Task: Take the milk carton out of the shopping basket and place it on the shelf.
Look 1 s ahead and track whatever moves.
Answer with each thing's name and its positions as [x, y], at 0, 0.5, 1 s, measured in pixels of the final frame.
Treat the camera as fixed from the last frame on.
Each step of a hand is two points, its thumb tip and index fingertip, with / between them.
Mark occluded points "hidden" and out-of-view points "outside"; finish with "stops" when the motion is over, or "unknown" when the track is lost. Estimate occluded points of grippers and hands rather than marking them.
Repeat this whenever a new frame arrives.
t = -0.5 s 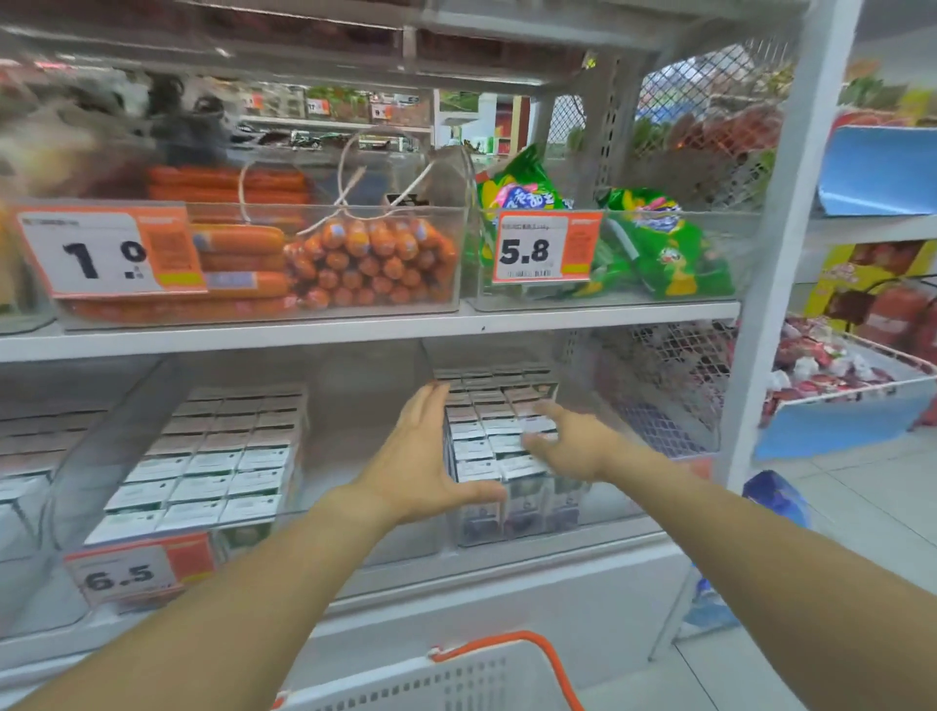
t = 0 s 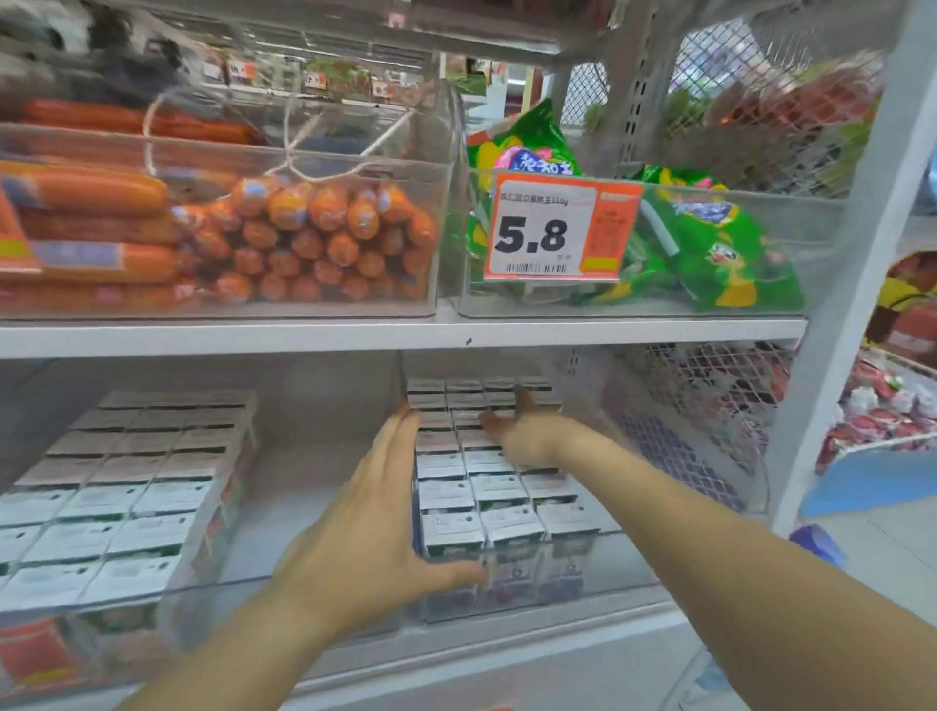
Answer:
right hand: [487, 418]/[523, 393] [507, 372]/[560, 359] [556, 387]/[565, 385]

